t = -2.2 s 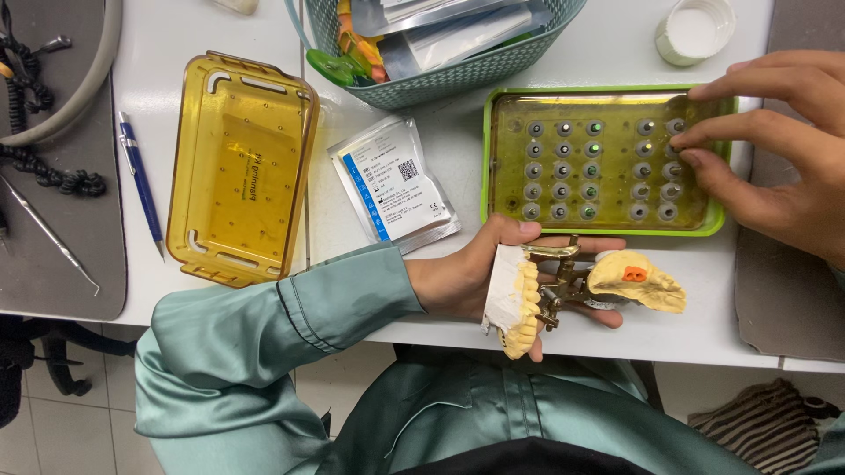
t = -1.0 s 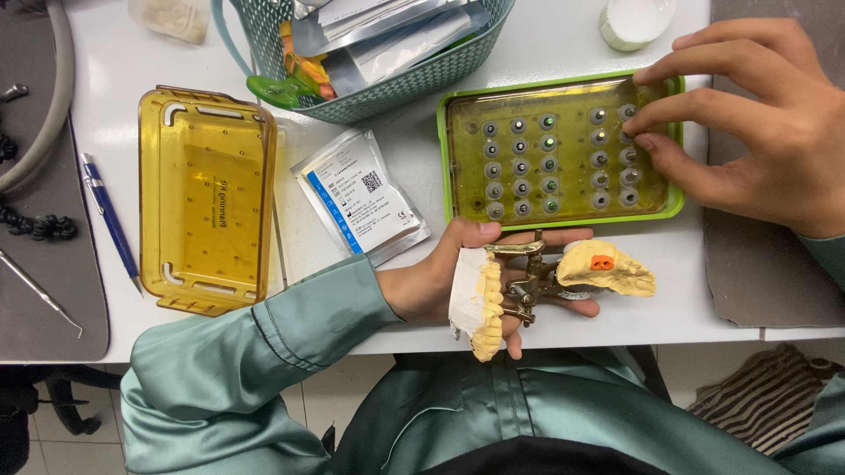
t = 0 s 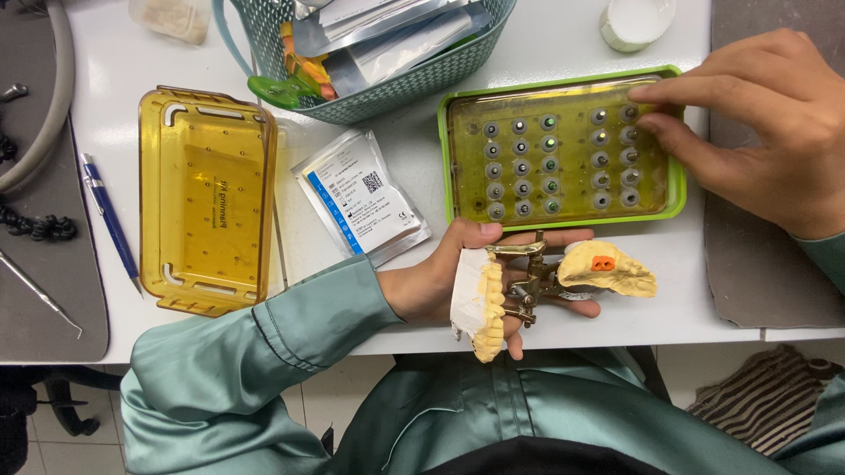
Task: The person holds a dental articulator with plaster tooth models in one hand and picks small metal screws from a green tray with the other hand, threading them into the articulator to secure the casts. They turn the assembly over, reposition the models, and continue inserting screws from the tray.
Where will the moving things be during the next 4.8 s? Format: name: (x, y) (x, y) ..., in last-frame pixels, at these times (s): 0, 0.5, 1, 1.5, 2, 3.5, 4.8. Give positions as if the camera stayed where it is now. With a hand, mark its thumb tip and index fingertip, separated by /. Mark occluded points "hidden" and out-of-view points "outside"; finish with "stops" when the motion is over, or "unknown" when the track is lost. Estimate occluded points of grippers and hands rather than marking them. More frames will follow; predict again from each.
small metal screw: (629, 112) (629, 116) (639, 108) (599, 262) (597, 263) (599, 254) (597, 249)
left hand: (501, 222)/(587, 243) (500, 222)/(583, 243) (503, 225)/(590, 241) (488, 204)/(577, 251) (489, 213)/(578, 247) (491, 213)/(578, 246) (487, 202)/(579, 249)
right hand: (660, 125)/(650, 100) (655, 118)/(655, 99) (669, 112)/(668, 96) (635, 262)/(617, 246) (631, 265)/(616, 253) (622, 252)/(614, 236) (617, 252)/(609, 235)

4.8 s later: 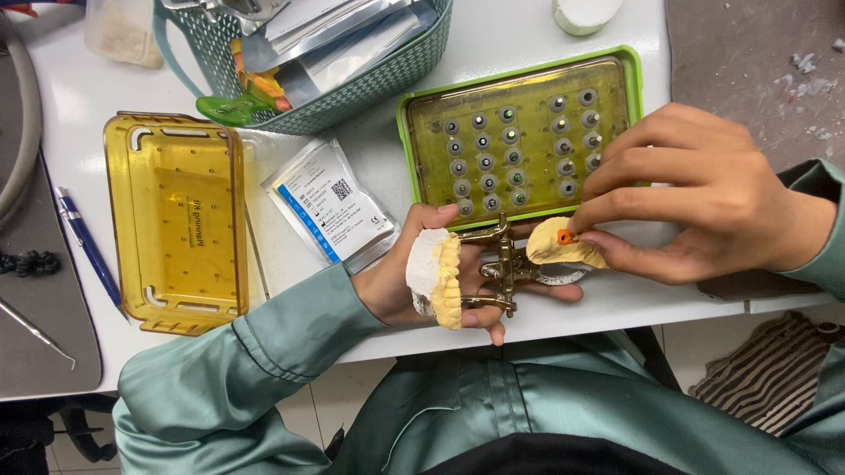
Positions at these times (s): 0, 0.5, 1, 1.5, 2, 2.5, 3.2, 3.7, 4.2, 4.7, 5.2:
small metal screw: (574, 236) (610, 126) (592, 90) (593, 90) (597, 87) (592, 89) stops
left hand: (458, 198)/(558, 237) (462, 197)/(559, 229) (463, 198)/(556, 230) (460, 199)/(553, 223) (472, 193)/(561, 222) stops
right hand: (593, 237)/(582, 221) (638, 127)/(643, 110) (620, 89)/(631, 76) (641, 85)/(626, 79) (648, 85)/(623, 81) (644, 94)/(620, 84) (622, 137)/(619, 83) (617, 135)/(611, 83) (619, 129)/(628, 98) (616, 130)/(620, 101) (609, 126)/(616, 75)

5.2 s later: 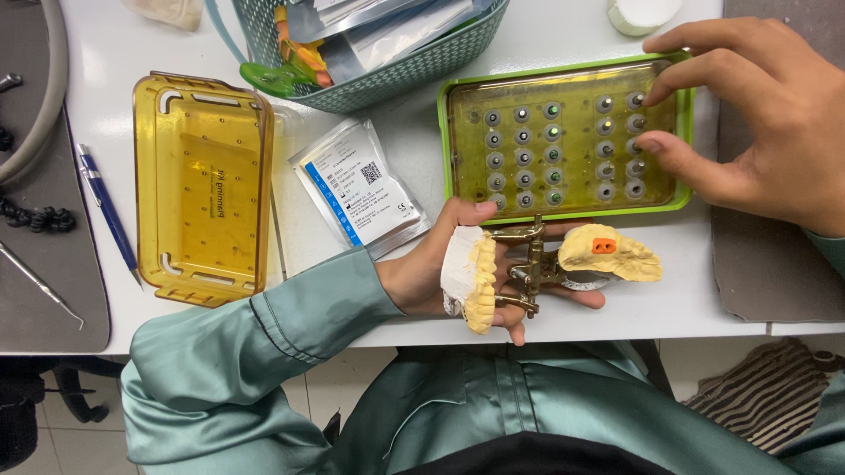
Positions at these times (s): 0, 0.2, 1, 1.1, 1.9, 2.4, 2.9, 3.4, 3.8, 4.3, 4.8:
right hand: (652, 144)/(669, 94) (653, 144)/(675, 102) (653, 140)/(682, 111) (652, 139)/(678, 110) (675, 161)/(670, 150) (665, 166)/(671, 162) (661, 173)/(659, 165) (662, 174)/(647, 166) (660, 177)/(627, 166) stops

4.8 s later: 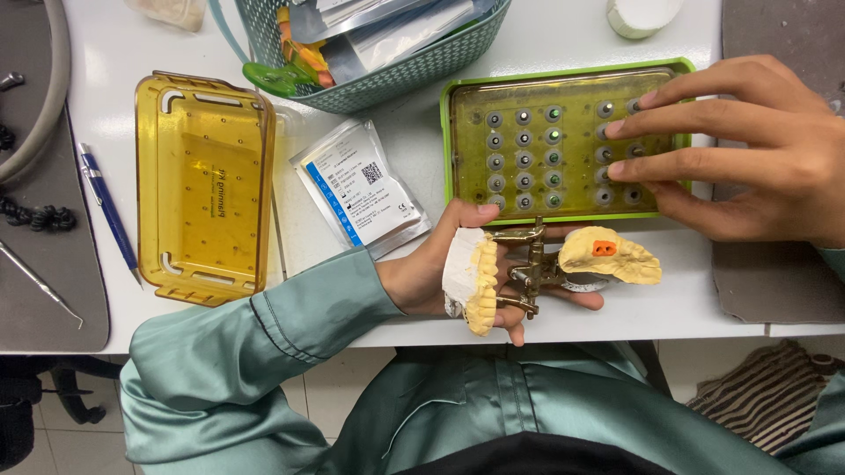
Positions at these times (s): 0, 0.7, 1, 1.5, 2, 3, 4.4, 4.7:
small metal screw: (601, 175) (601, 175) (601, 175) (601, 175) (599, 176) (627, 236) (613, 252) (616, 249)
right hand: (663, 179)/(625, 172) (659, 177)/(622, 168) (652, 175)/(620, 164) (655, 169)/(613, 154) (625, 183)/(617, 165) (653, 224)/(645, 205) (642, 256)/(625, 242) (644, 258)/(634, 236)

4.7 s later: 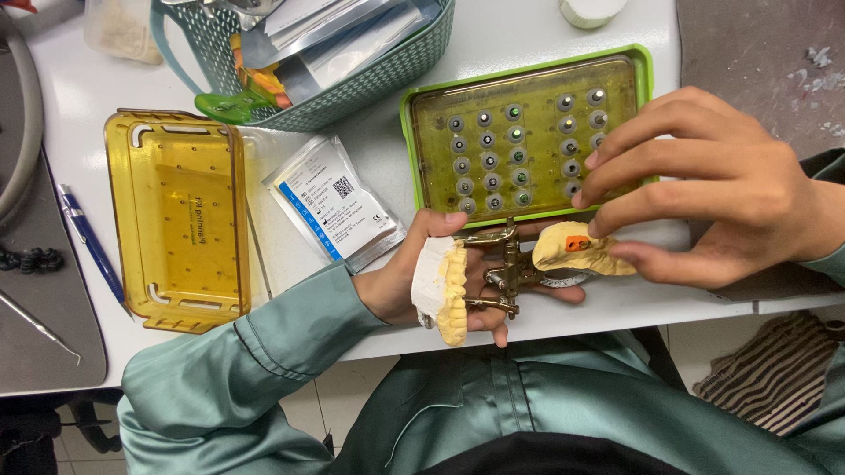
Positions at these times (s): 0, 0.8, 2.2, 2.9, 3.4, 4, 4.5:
dental articulator with plaster tooth models: (511, 272) (511, 273) (509, 276) (511, 277) (510, 276) (512, 290) (501, 275)
small metal screw: (590, 240) (581, 251) (581, 250) (590, 248) (587, 248) (581, 257) (575, 265)
left hand: (468, 207)/(563, 235) (464, 210)/(559, 237) (470, 218)/(563, 237) (470, 214)/(565, 238) (468, 216)/(563, 242) (466, 303)/(562, 226) (462, 308)/(532, 188)
right hand: (618, 247)/(604, 226) (597, 260)/(599, 233) (604, 258)/(595, 237) (627, 243)/(601, 238) (617, 255)/(597, 236) (614, 295)/(607, 232) (612, 300)/(597, 208)

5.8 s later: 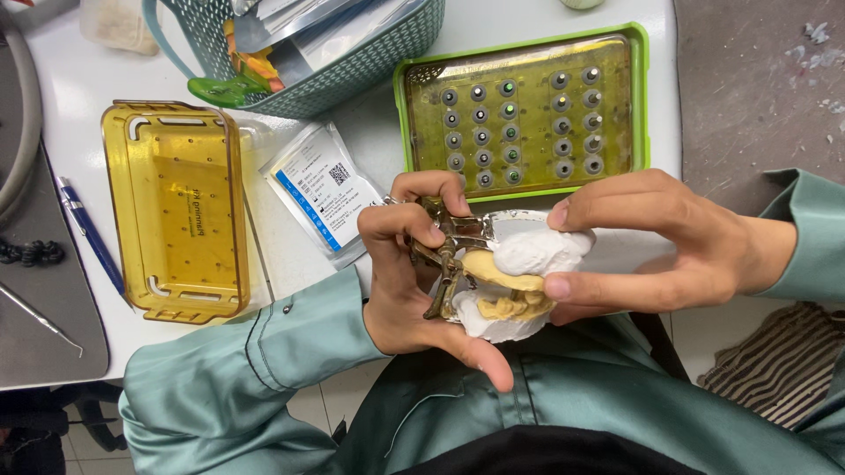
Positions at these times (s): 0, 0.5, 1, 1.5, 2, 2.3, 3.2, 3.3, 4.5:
small metal screw: hidden hidden hidden (551, 274) hidden hidden (560, 152) (555, 152) (554, 144)
left hand: (493, 392)/(425, 236) (506, 380)/(429, 243) (517, 357)/(428, 239) (504, 335)/(465, 222) (484, 319)/(523, 211) (483, 305)/(526, 208) (499, 312)/(531, 213) stops
right hand: (556, 313)/(555, 287) (551, 285)/(550, 282) (556, 288)/(552, 284) (592, 261)/(571, 255) (592, 232)/(563, 245) (585, 249)/(571, 245) (576, 159)/(580, 130) (569, 162)/(572, 134) (594, 147)/(569, 137)

